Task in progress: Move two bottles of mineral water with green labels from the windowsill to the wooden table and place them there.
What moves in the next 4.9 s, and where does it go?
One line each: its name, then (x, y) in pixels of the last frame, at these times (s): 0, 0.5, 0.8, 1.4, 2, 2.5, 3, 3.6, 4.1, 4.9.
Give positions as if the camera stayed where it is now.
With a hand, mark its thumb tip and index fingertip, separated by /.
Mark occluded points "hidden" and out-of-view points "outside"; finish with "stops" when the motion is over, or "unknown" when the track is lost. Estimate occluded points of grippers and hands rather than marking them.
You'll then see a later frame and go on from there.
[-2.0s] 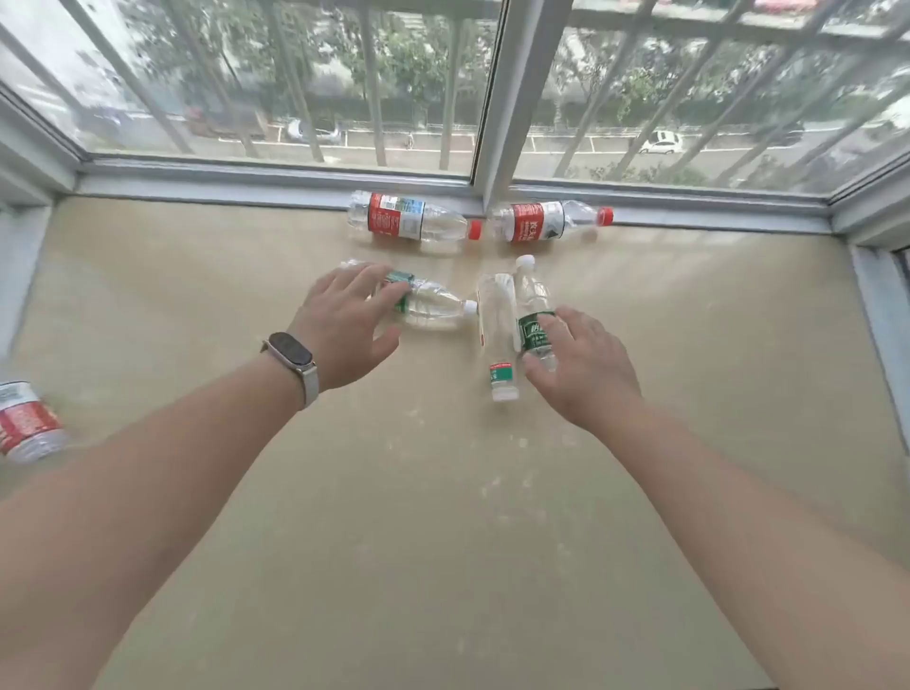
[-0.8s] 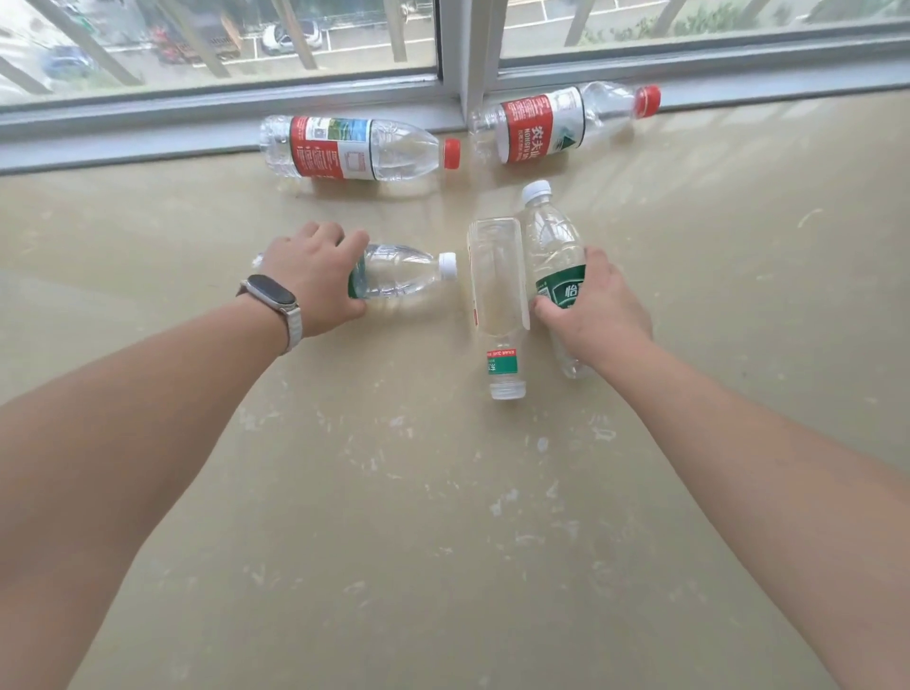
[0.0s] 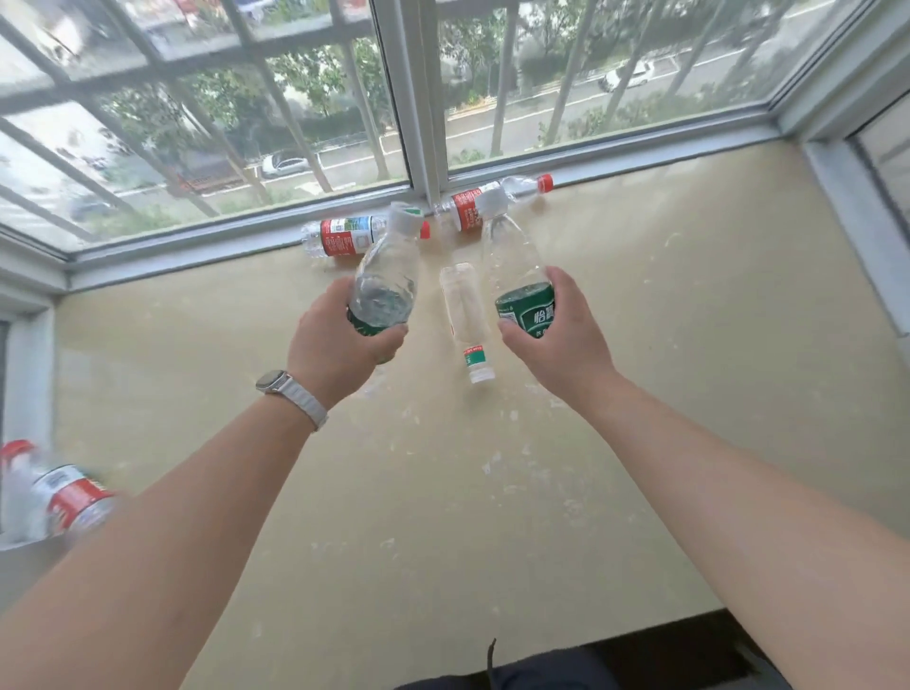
green-label water bottle: (378, 299) (418, 380) (478, 546) outside hidden hidden hidden hidden hidden hidden
green-label water bottle: (522, 292) (666, 390) (844, 680) hidden hidden hidden hidden hidden hidden hidden
left hand: (401, 328)/(375, 297) (467, 418)/(433, 358) (530, 678)/(509, 493) outside unknown
right hand: (505, 322)/(535, 275) (620, 446)/(707, 360) outside unknown

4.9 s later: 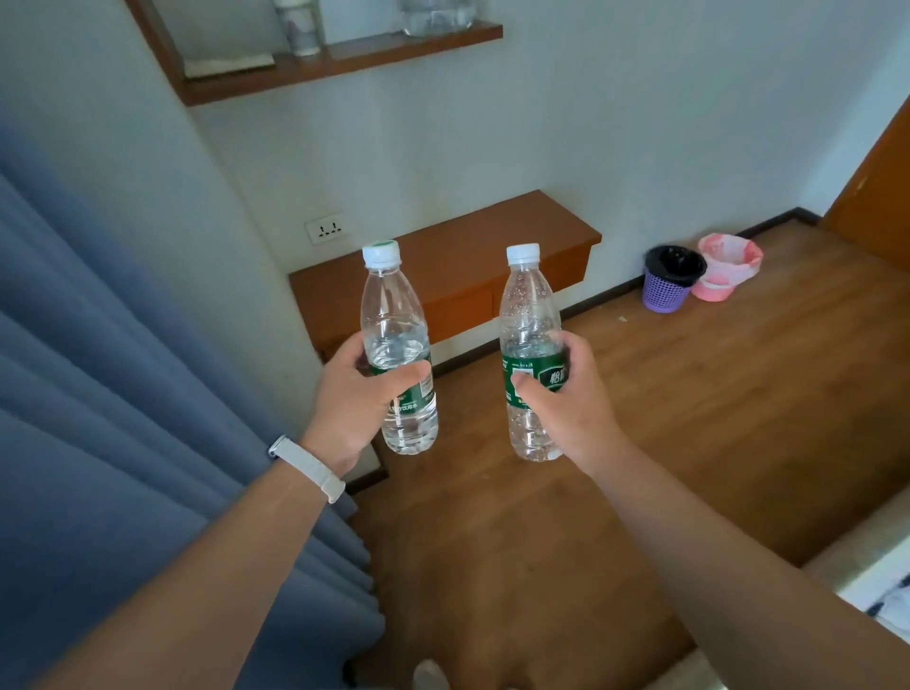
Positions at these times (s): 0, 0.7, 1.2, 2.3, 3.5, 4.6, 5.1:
green-label water bottle: (400, 359) (334, 238) (361, 204) (392, 180) (368, 208) stops
green-label water bottle: (533, 359) (428, 232) (444, 195) (448, 169) (402, 195) (398, 206) (396, 208)
left hand: (426, 363)/(400, 330) (351, 237)/(340, 223) (376, 206)/(364, 194) (405, 185)/(391, 179) (383, 213)/(364, 210) (386, 223)/(364, 213) (389, 222)/(367, 212)
right hand: (514, 377)/(540, 334) (416, 245)/(440, 219) (434, 206)/(448, 187) (442, 177)/(449, 166) (397, 209)/(404, 193) (396, 222)/(405, 207) (394, 223)/(404, 213)

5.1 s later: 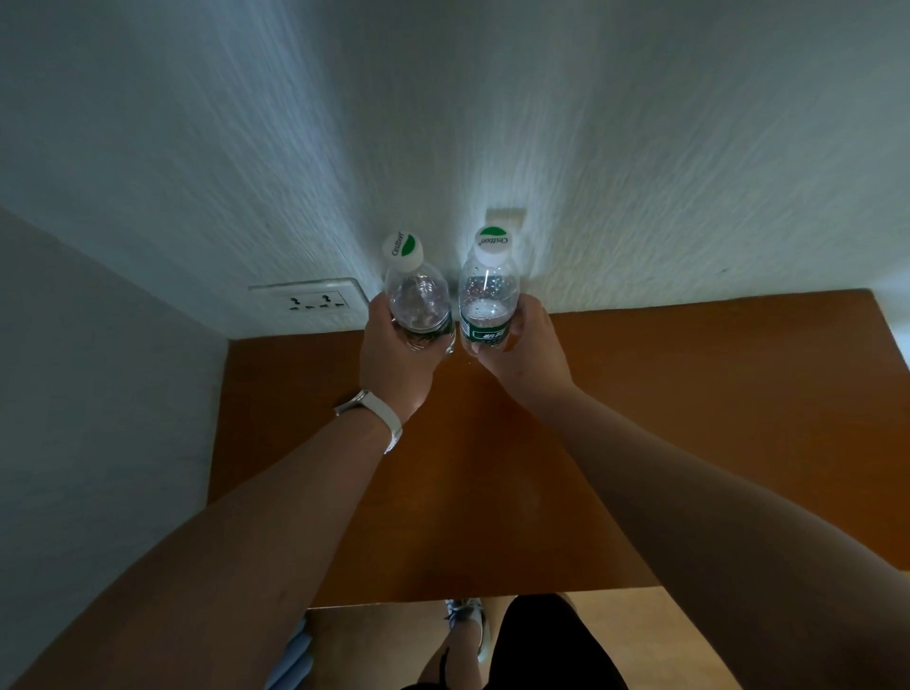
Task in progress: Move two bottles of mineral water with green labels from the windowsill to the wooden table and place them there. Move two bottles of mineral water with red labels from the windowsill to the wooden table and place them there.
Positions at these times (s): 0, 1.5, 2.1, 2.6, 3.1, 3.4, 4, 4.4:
left hand: (456, 336)/(410, 294) (304, 468)/(281, 378) outside/(232, 673) unknown
right hand: (468, 341)/(505, 299) (408, 438)/(388, 345) outside/(377, 534) unknown

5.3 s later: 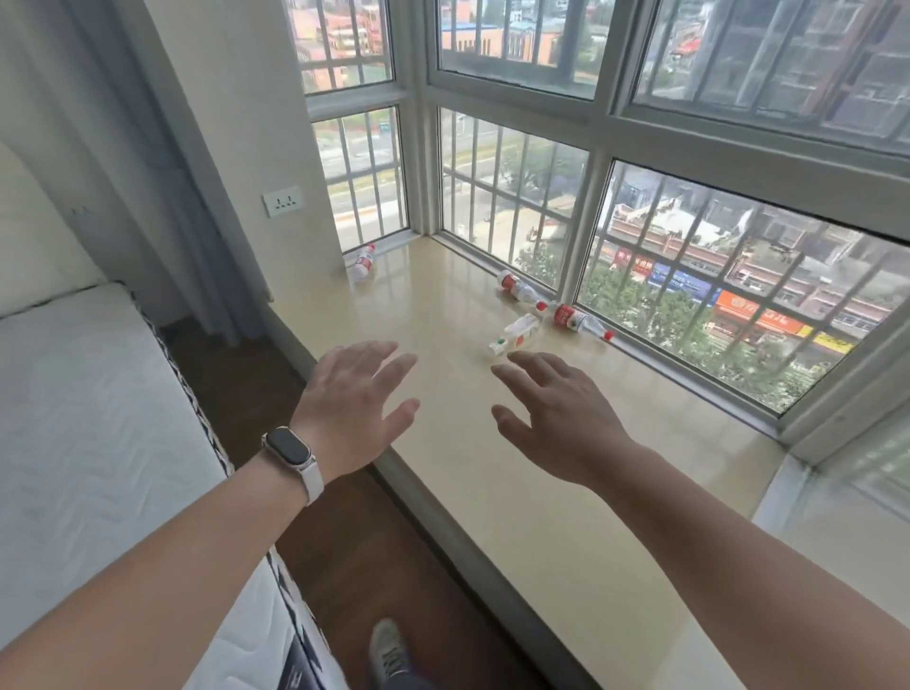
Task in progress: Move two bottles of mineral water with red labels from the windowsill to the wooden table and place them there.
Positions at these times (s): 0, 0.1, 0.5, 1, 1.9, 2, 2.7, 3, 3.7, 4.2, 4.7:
red-label water bottle: (580, 322) (580, 322) (580, 322) (580, 322) (580, 322) (580, 322) (580, 322) (580, 322) (578, 320) (580, 332) (578, 348)
left hand: (412, 401)/(405, 366) (395, 384)/(390, 352) (318, 315)/(320, 296) (290, 284)/(293, 268) (385, 211)/(390, 204) (399, 213)/(405, 207) (463, 234)/(474, 235) (489, 260)/(497, 261) (514, 293)/(530, 285) (512, 293)/(525, 288) (506, 307)/(518, 300)
right hand: (499, 411)/(500, 376) (478, 393)/(482, 362) (386, 302)/(397, 282) (348, 273)/(363, 261) (422, 222)/(431, 214) (436, 225)/(445, 217) (492, 250)/(507, 248) (514, 280)/(529, 280) (559, 322)/(573, 310) (564, 329)/(575, 318) (567, 354)/(567, 337)

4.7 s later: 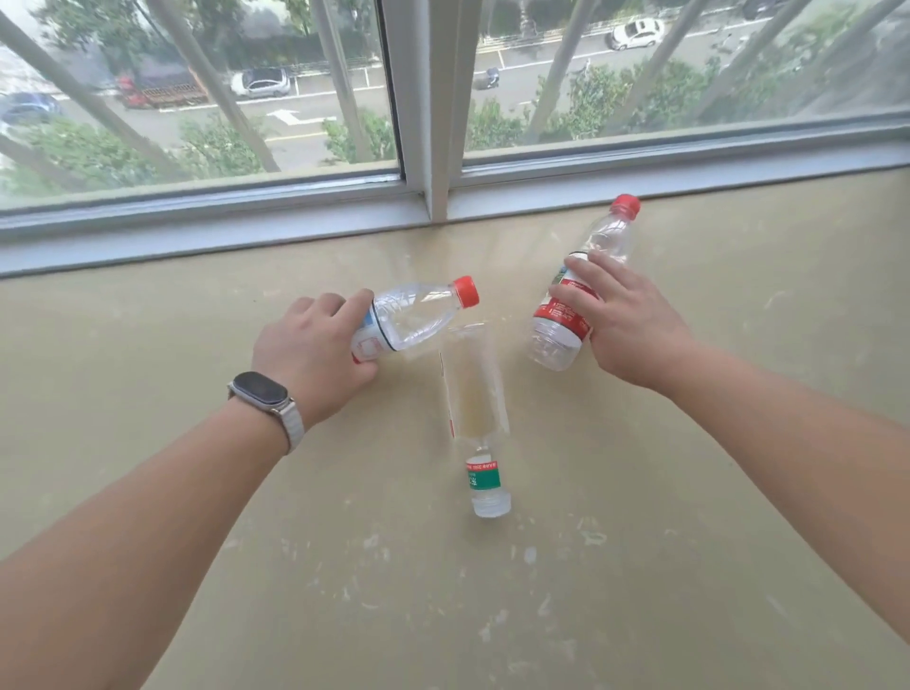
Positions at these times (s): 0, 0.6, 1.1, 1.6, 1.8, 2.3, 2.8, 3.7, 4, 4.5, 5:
red-label water bottle: (377, 324) (410, 306) (402, 309) (356, 417) hidden hidden hidden hidden hidden hidden hidden
red-label water bottle: (583, 286) (564, 274) (585, 268) (724, 281) outside hidden hidden hidden hidden hidden hidden
left hand: (366, 356)/(364, 303) (400, 339)/(396, 277) (397, 349)/(383, 269) (394, 543)/(333, 386) unknown
right hand: (598, 332)/(557, 292) (542, 277)/(593, 273) (562, 301)/(600, 273) (703, 422)/(827, 298) unknown

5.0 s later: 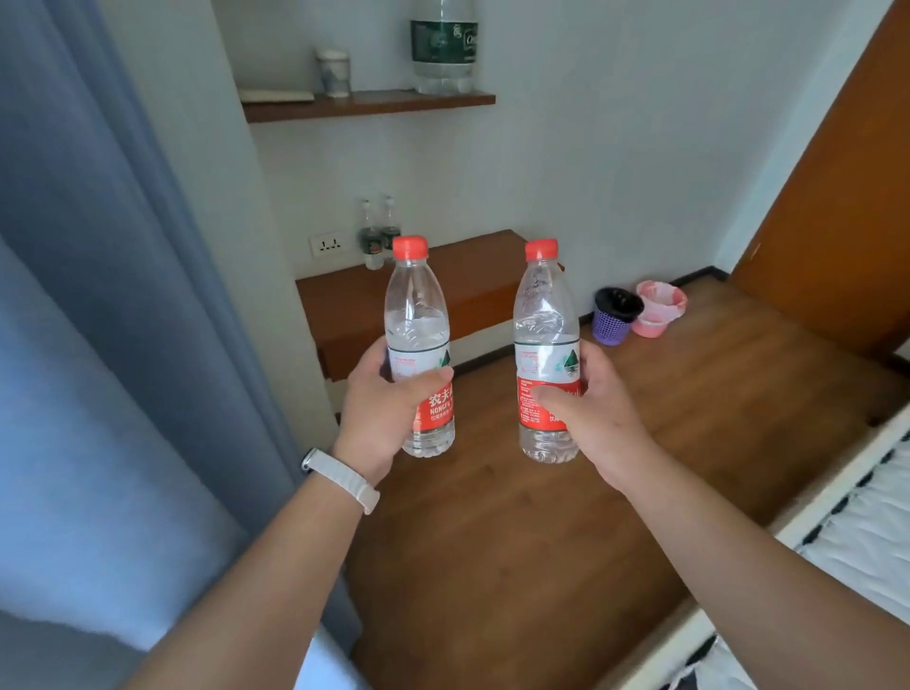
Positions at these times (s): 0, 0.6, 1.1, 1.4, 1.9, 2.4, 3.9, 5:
red-label water bottle: (419, 356) (452, 250) (478, 202) (464, 199) (428, 191) (415, 189) (424, 220) (416, 223)
red-label water bottle: (547, 359) (538, 253) (554, 209) (535, 206) (491, 192) (470, 190) (449, 216) (435, 228)
left hand: (449, 363)/(414, 329) (473, 260)/(448, 238) (494, 207)/(474, 190) (479, 205)/(463, 189) (441, 195)/(431, 185) (426, 192)/(416, 183) (436, 224)/(423, 218) (427, 226)/(413, 221)
right hand: (528, 391)/(550, 345) (525, 271)/(543, 244) (543, 223)/(559, 201) (525, 220)/(538, 201) (482, 202)/(494, 188) (461, 200)/(471, 189) (448, 228)/(450, 215) (434, 237)/(439, 225)

